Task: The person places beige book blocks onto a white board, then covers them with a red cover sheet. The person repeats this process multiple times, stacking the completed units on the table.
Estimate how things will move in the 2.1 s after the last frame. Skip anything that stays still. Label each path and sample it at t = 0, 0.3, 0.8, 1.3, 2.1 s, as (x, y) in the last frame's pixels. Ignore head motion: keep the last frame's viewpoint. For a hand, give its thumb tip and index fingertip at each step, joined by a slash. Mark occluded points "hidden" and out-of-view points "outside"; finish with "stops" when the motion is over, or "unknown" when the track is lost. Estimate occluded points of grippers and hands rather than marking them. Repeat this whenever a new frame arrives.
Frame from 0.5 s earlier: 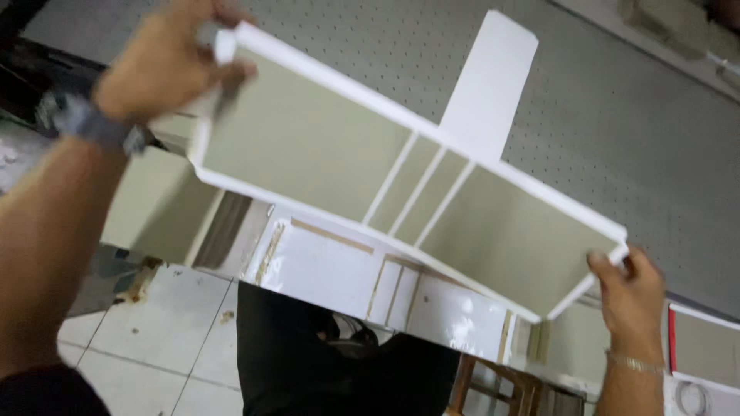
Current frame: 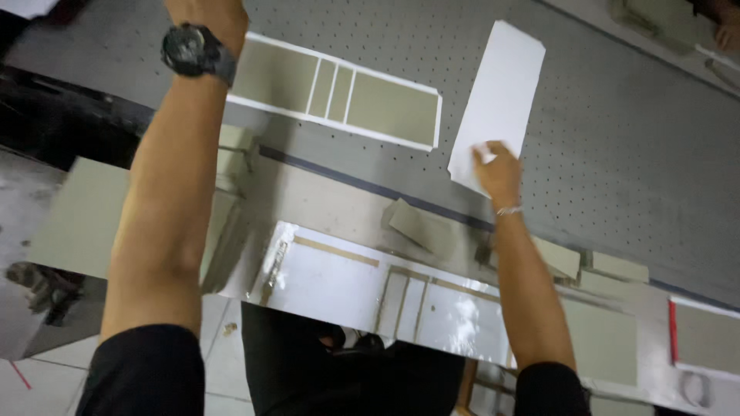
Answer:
white cover sheet with beige boards: (370, 132) (348, 97) stops
narrow beige cardboard strip: (419, 226) (420, 228) (481, 243) (437, 331) (456, 273)
narrow beige cardboard strip: hidden hidden (437, 239) (440, 248) (426, 251)
right hand: (471, 148)/(483, 147) (422, 251)/(436, 228) (478, 268)/(491, 254) (441, 343)/(442, 338) (451, 291)/(454, 285)

